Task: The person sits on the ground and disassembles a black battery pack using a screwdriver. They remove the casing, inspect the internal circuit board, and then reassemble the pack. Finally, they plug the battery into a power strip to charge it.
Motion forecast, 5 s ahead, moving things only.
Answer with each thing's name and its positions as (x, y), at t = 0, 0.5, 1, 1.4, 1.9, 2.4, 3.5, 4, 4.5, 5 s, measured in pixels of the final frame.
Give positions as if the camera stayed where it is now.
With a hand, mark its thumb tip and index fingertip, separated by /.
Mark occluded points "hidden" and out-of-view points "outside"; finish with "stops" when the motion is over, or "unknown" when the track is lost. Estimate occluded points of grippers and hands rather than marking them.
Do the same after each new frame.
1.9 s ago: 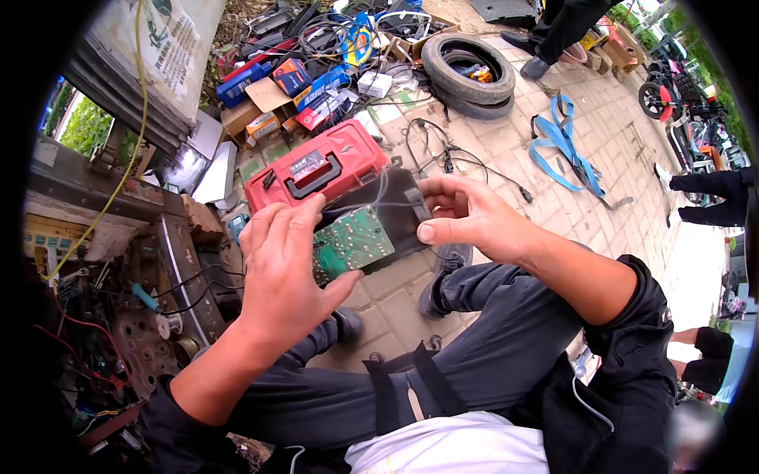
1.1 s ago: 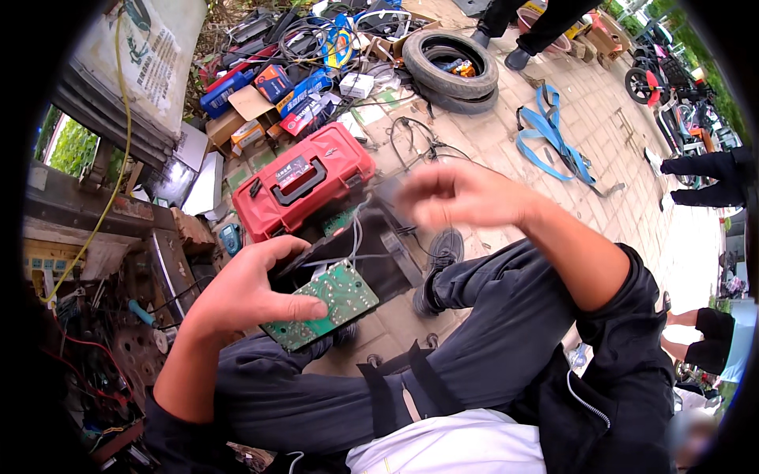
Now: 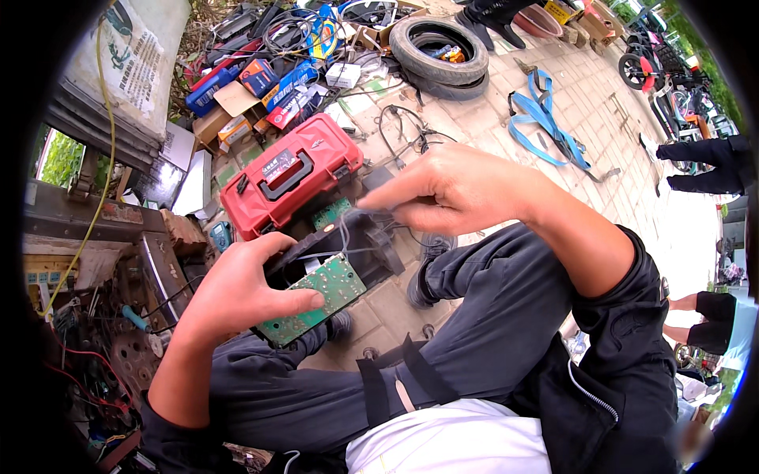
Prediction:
black charger casing with cords: (342, 258) (330, 259) (336, 260) (339, 254) (340, 263) (333, 242) (346, 230) (336, 213) (325, 170) (364, 128)
green circuit board: (311, 299) (316, 300) (312, 305) (309, 302) (306, 309) (320, 289) (325, 252) (311, 234) (316, 162) (356, 120)
left hand: (314, 300)/(296, 258) (323, 300)/(298, 256) (314, 307)/(300, 261) (310, 303)/(299, 258) (309, 314)/(303, 262) (310, 299)/(287, 237) (316, 247)/(320, 225) (300, 229)/(308, 208) (232, 174)/(254, 167) (287, 239)/(310, 220)
right hand: (413, 215)/(378, 208) (383, 253)/(371, 235) (394, 218)/(386, 206) (397, 211)/(394, 199) (398, 215)/(393, 202) (391, 204)/(396, 196) (361, 157)/(354, 177) (355, 149)/(338, 175) (394, 81)/(376, 94) (435, 66)/(412, 81)

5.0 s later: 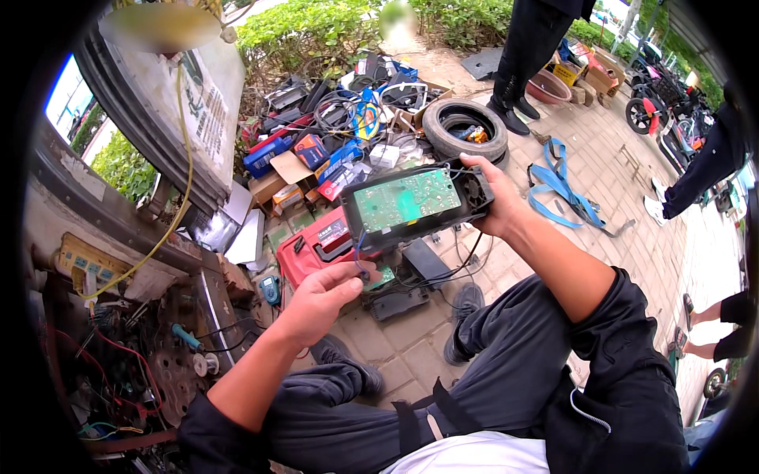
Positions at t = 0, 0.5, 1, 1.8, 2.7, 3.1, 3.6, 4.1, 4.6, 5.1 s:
black charger casing with cords: (415, 205) (391, 222) (409, 209) (387, 216) (419, 214) (416, 217) (407, 217) (386, 205) (348, 289) (311, 336)
green circuit board: (407, 199) (380, 222) (395, 205) (373, 212) (408, 209) (406, 212) (395, 211) (369, 197) (329, 282) (294, 330)
left hand: (357, 281)/(373, 270) (315, 261)/(321, 253) (339, 263)/(342, 244) (339, 253)/(334, 248) (333, 254)/(340, 247) (340, 263)/(341, 250) (331, 253)/(332, 243) (340, 239)/(366, 248) (324, 281)/(328, 263) (288, 324)/(292, 310)
right hand: (463, 157)/(447, 169) (433, 169)/(426, 176) (451, 164)/(437, 174) (431, 170)/(419, 183) (473, 163)/(453, 177) (464, 165)/(448, 176) (463, 165)/(444, 177) (450, 177)/(420, 185) (411, 283)/(383, 302) (423, 261)/(427, 258)

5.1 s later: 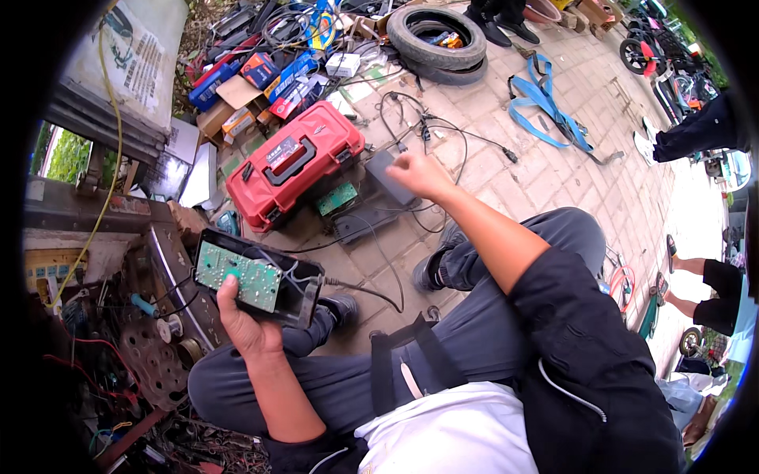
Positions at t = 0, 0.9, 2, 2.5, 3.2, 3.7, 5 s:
black charger casing with cords: (259, 280) (273, 262) (302, 247) (313, 256) (322, 252) (315, 259) (306, 262)
green circuit board: (238, 276) (257, 259) (288, 241) (300, 239) (310, 233) hidden hidden
black charger cover: (363, 220) (362, 217) (345, 147) (323, 218) (285, 228) (285, 247) (275, 262)
left hand: (228, 272)/(235, 253) (245, 260)/(249, 245) (280, 246)/(281, 225) (283, 244)/(292, 219) (278, 240)/(303, 213) (268, 249)/(300, 214) (274, 243)/(302, 213)
right hand: (389, 175)/(394, 172) (387, 231)/(388, 230) (429, 122)/(393, 122) (378, 188)/(364, 187) (354, 252)/(353, 164) (351, 270)/(335, 189) (351, 275)/(332, 197)

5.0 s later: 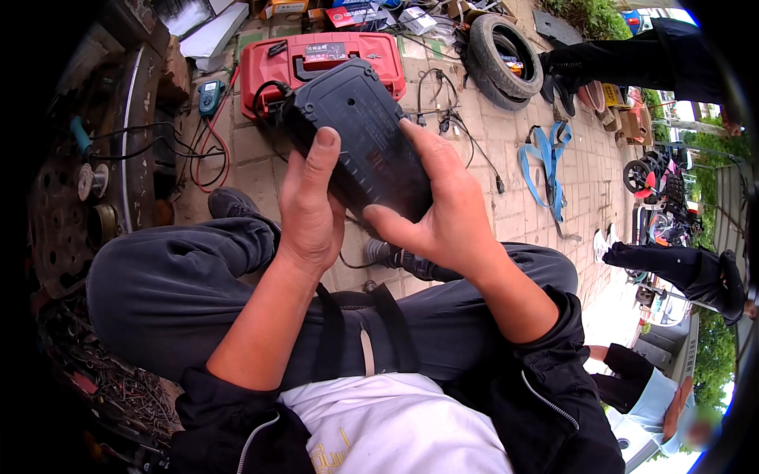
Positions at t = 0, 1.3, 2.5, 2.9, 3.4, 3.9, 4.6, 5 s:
black charger casing with cords: (332, 172) (334, 168) (440, 106) (457, 111) (464, 113) (455, 125) (414, 177) (397, 178)
black charger cover: (362, 145) (362, 144) (420, 80) (441, 83) (448, 83) (436, 98) (407, 232) (396, 232)
left hand: (315, 127)/(351, 116) (351, 154)/(333, 127) (492, 80)/(433, 41) (498, 81)/(448, 44) (507, 84)/(458, 37) (470, 122)/(410, 29) (408, 232)/(372, 125) (402, 230)/(379, 143)
right hand: (376, 214)/(412, 121) (380, 224)/(412, 133) (472, 99)/(433, 82) (486, 106)/(445, 86) (492, 109)/(444, 83) (496, 134)/(443, 108) (417, 260)/(397, 183) (408, 262)/(389, 184)

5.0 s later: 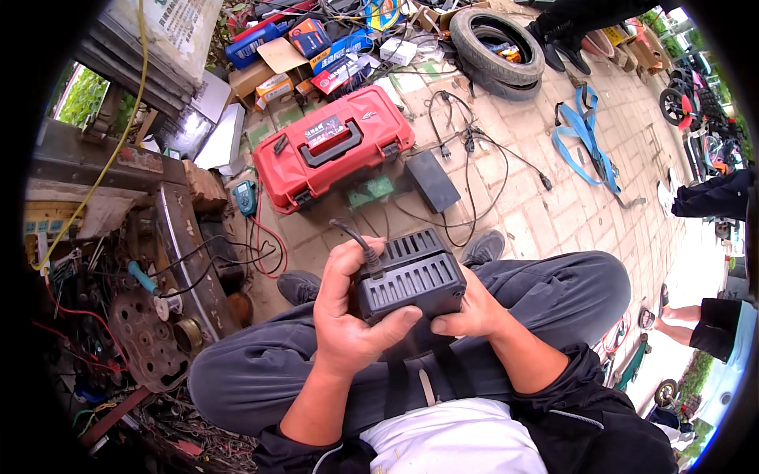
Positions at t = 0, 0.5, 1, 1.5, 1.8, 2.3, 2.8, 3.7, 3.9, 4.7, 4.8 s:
black charger casing with cords: (403, 263) (411, 262) (412, 265) (416, 261) (428, 266) (427, 272) (434, 271) (413, 249) (387, 240) (318, 221) (320, 221)
black charger cover: (414, 310) (419, 310) (420, 309) (426, 304) (438, 302) (432, 308) (442, 304) (413, 244) (387, 236) (320, 217) (322, 217)
left hand: (412, 314)/(372, 245) (416, 316)/(387, 249) (432, 313)/(384, 237) (442, 315)/(366, 224) (450, 305)/(381, 235) (397, 288)/(403, 249) (443, 320)/(404, 240) (405, 259)/(405, 249) (386, 249)/(382, 232) (324, 219)/(319, 216) (326, 219)/(321, 216)
right hand: (432, 331)/(408, 258) (435, 326)/(414, 255) (435, 323)/(415, 255) (444, 316)/(419, 249) (461, 306)/(416, 262) (458, 307)/(430, 248) (462, 298)/(438, 240) (429, 236)/(417, 238) (409, 217)/(399, 215) (367, 125)/(367, 122) (367, 125)/(369, 122)

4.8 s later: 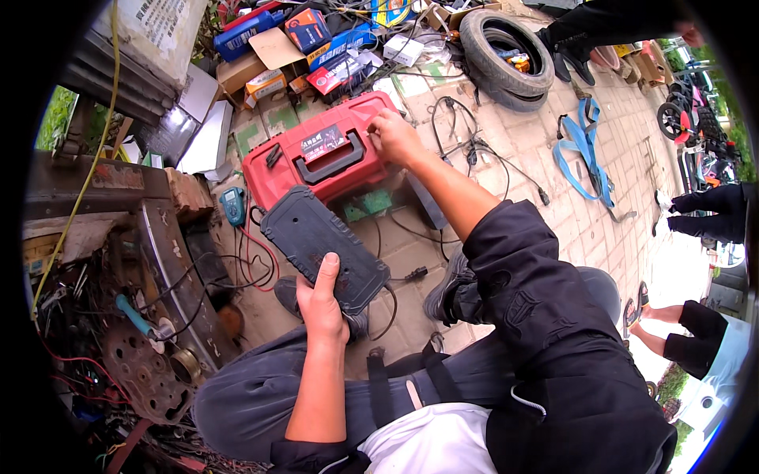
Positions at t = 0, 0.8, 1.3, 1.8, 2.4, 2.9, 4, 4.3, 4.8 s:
black charger casing with cords: (323, 252) (342, 250) (352, 264) (349, 263) (349, 245) (335, 230) (357, 268) (364, 261) (354, 270)
black charger cover: (325, 248) (344, 245) (356, 260) (351, 259) (351, 242) (338, 225) (361, 262) (367, 256) (356, 265)
left hand: (331, 255)/(322, 244) (353, 257)/(342, 246) (367, 265)/(347, 252) (366, 268)/(346, 257) (361, 251)/(347, 246) (342, 233)/(339, 225) (377, 268)/(377, 256) (370, 264)/(373, 258) (366, 275)/(360, 265)
right hand: (369, 133)/(371, 130) (340, 195)/(329, 191) (337, 230)/(339, 221) (326, 226)/(348, 220) (371, 127)/(375, 122) (360, 139)/(366, 135) (397, 281)/(403, 271) (383, 292)/(388, 278) (387, 306)/(399, 294)

